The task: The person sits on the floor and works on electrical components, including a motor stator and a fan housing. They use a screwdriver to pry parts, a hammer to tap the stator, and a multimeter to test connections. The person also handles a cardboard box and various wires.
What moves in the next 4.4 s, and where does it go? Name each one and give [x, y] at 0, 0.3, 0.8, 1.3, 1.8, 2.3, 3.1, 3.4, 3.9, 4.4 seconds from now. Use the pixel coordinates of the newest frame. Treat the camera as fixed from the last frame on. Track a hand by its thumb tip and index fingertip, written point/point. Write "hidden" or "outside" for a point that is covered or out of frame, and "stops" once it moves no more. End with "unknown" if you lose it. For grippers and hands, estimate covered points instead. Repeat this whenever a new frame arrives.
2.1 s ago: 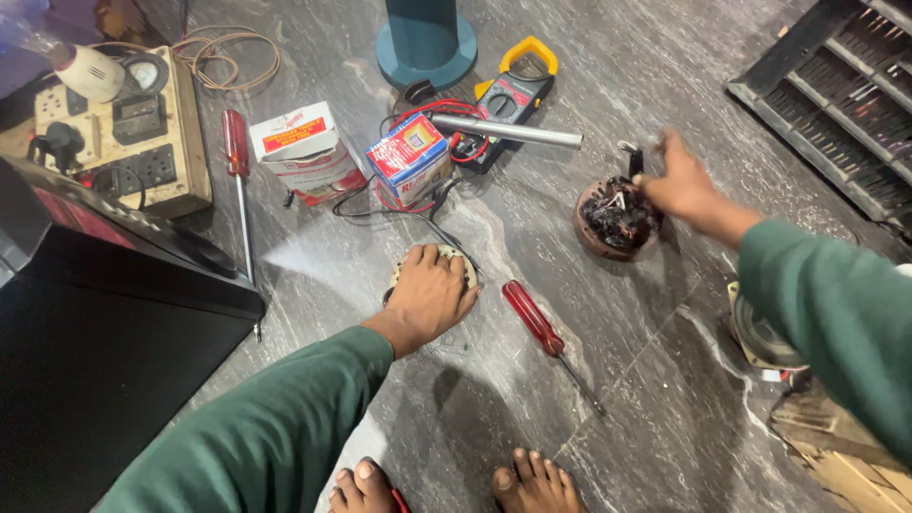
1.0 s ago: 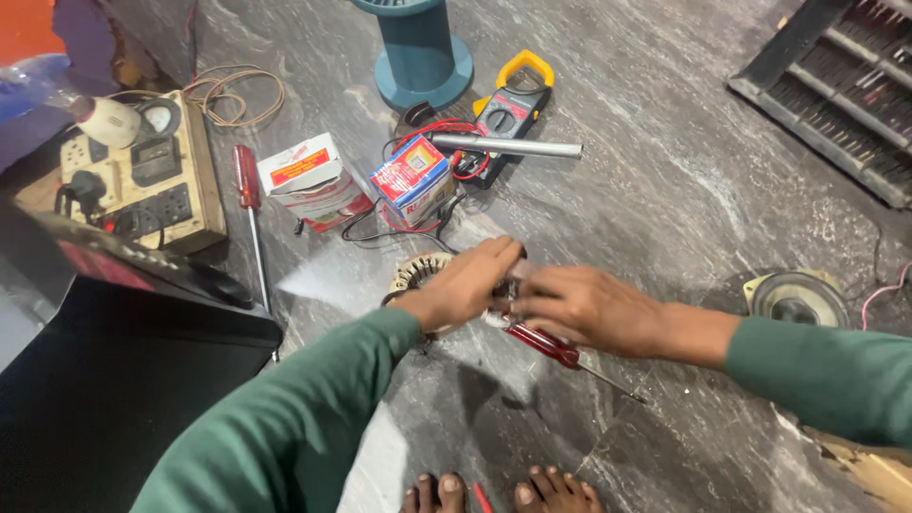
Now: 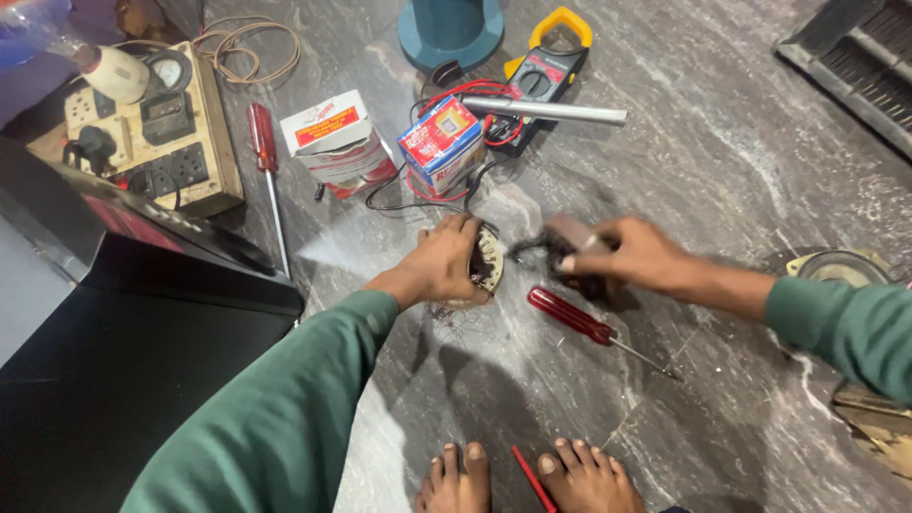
motor stator with white-silver slot ends and burnt windings: [581, 259] [644, 246] [635, 238] [633, 244] [632, 280] [629, 281] [633, 294] [641, 303] [677, 367] [677, 367]
brown motor stator with cream slot liners: [470, 264] [459, 248] [430, 227] [429, 222] [395, 240] [369, 257] stops
left hand: [484, 301]/[476, 223] [479, 258]/[465, 212] [436, 201]/[435, 196] [430, 196]/[416, 170] [480, 227]/[472, 186] [522, 292]/[524, 270] [560, 288]/[570, 259] [581, 298]/[597, 268] [652, 271]/[635, 229] [635, 208]/[636, 155]
right hand: [552, 478]/[553, 453] [552, 477]/[550, 451] [553, 467]/[560, 453] [551, 471]/[555, 457] [620, 325]/[644, 289] [612, 327]/[625, 295] [665, 259]/[666, 244] [657, 289]/[659, 248] [651, 283]/[643, 230] [660, 244]/[657, 172]

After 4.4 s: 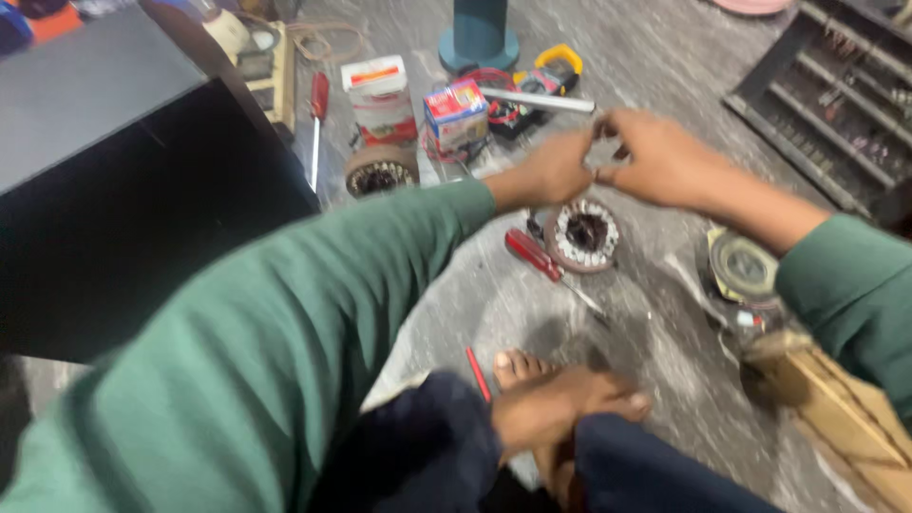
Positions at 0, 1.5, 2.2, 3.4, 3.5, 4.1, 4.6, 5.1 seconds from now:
motor stator with white-silver slot ends and burnt windings: [583, 235] [577, 236] [578, 230] [540, 205] [531, 195] [525, 186] stops
claw hammer with steel handle: [524, 98] [524, 98] [524, 98] [524, 98] [524, 98] [516, 117] [623, 215] [643, 237]
left hand: [588, 170]/[594, 133] [560, 233]/[553, 214] [554, 222]/[555, 211] [543, 204]/[525, 190] [533, 194]/[514, 182] [507, 180]/[513, 183] stops
right hand: [595, 175]/[599, 126] [580, 275]/[600, 218] [578, 269]/[596, 219] [523, 308]/[551, 301] [526, 317]/[552, 306] [515, 130]/[538, 129] [638, 212]/[631, 248] [622, 239]/[627, 262]

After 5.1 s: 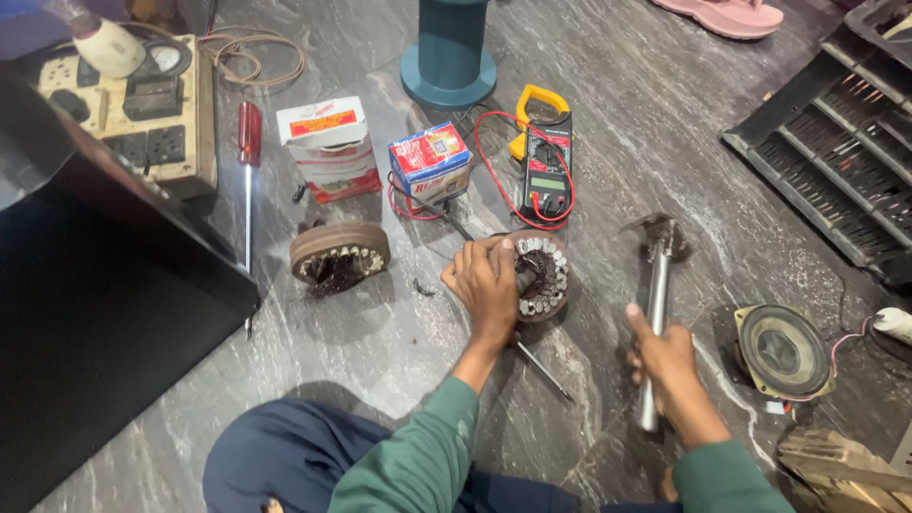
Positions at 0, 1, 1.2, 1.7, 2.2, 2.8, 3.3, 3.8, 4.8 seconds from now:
motor stator with white-silver slot ends and burnt windings: [532, 276] [532, 273] [532, 275] [535, 271] [534, 268] [541, 242] [539, 244] [539, 246] [545, 250]
claw hammer with steel handle: [657, 306] [603, 298] [581, 304] [603, 299] [594, 297] [605, 285] [601, 276] [593, 279] [605, 277]
left hand: [508, 243]/[502, 243] [490, 239]/[495, 249] [484, 239]/[493, 249] [488, 237]/[495, 248] [503, 231]/[500, 240] [510, 206]/[507, 217] [507, 213]/[504, 223] stops
right hand: [632, 306]/[637, 331] [582, 301]/[586, 321] [576, 297]/[589, 315] [583, 293]/[580, 317] [575, 280]/[575, 297] [594, 255]/[596, 277] [581, 267]/[578, 290] [583, 259]/[588, 273] [577, 262]/[585, 281]

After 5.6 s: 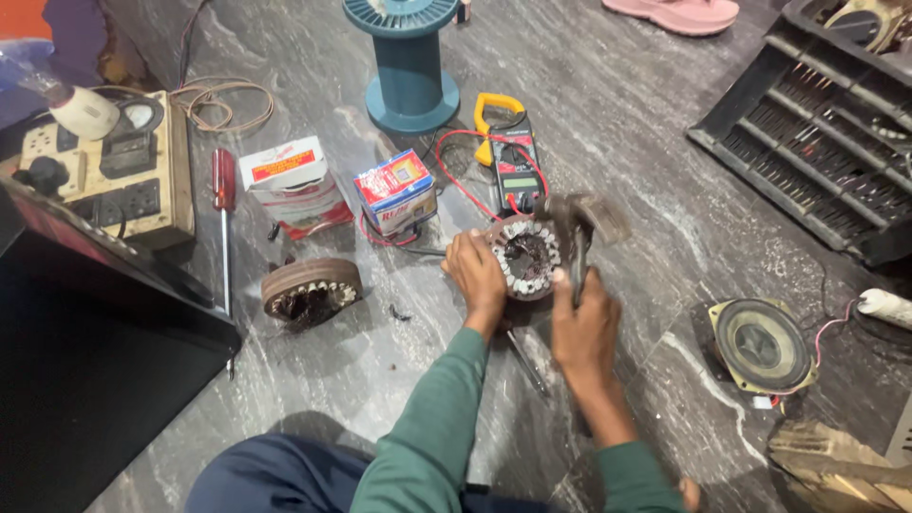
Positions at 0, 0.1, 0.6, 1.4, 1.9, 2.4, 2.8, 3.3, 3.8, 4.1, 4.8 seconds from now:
claw hammer with steel handle: [577, 285] [563, 298] [581, 297] [572, 294] [585, 279] [601, 274] [601, 272] [629, 242] [609, 262] [572, 283] [566, 258]
left hand: [476, 234]/[482, 243] [475, 233]/[480, 243] [468, 229]/[474, 237] [465, 232]/[471, 238] [466, 235]/[472, 239] [468, 236]/[474, 241] [477, 232]/[475, 227] [480, 234]/[476, 215] [481, 232]/[476, 214] [483, 233]/[487, 228] [483, 235]/[486, 230]
right hand: [557, 276]/[567, 288] [548, 277]/[560, 287] [563, 275]/[573, 288] [554, 271]/[564, 289] [565, 269]/[574, 286] [578, 270]/[583, 286] [584, 258]/[595, 279] [612, 235]/[622, 263] [596, 252]/[605, 270] [561, 269]/[582, 279] [555, 255]/[574, 266]

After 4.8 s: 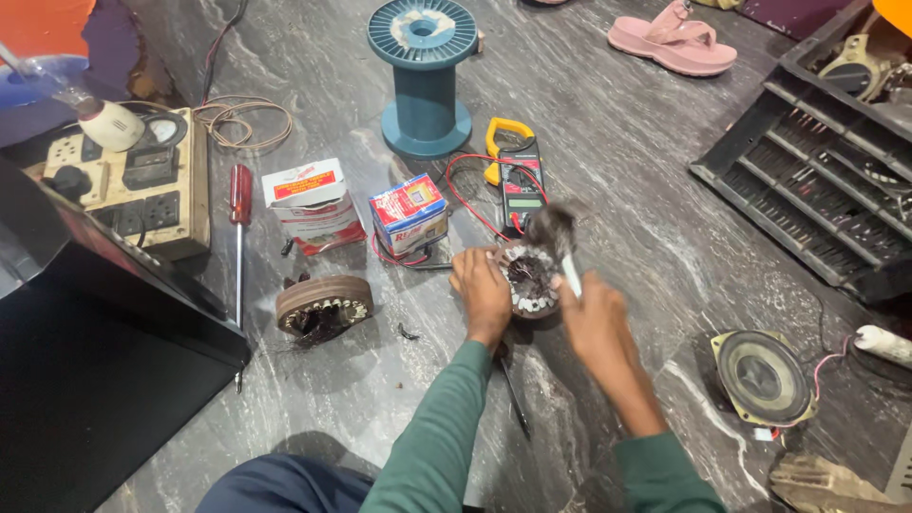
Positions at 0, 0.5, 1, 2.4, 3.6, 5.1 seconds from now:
claw hammer with steel handle: [574, 285] [564, 308] [566, 301] [653, 353] stops
left hand: [490, 258]/[493, 253] [489, 258]/[492, 249] [487, 258]/[490, 251] [472, 252]/[477, 249] [529, 259]/[516, 251] [529, 237]/[515, 252]
right hand: [562, 281]/[579, 292] [555, 305]/[573, 315] [554, 297]/[572, 308] [512, 320]/[525, 295] [544, 219]/[547, 240] [557, 243]/[539, 250]

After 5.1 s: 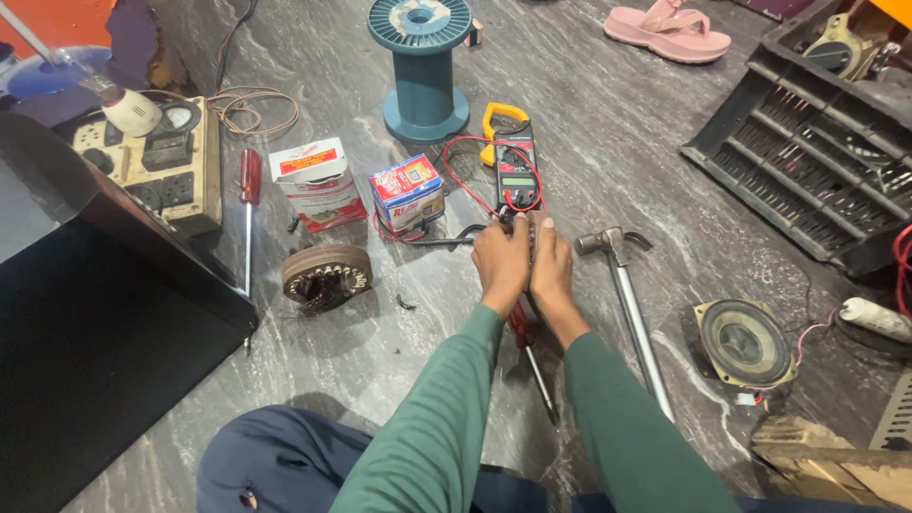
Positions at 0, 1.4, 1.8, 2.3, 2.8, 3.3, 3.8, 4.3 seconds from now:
right hand: [551, 222]/[534, 230] [540, 217]/[533, 238] [550, 218]/[533, 223] [549, 221]/[535, 225] [547, 220]/[532, 223] [537, 217]/[527, 231] [551, 212]/[531, 233] [561, 223]/[551, 248]

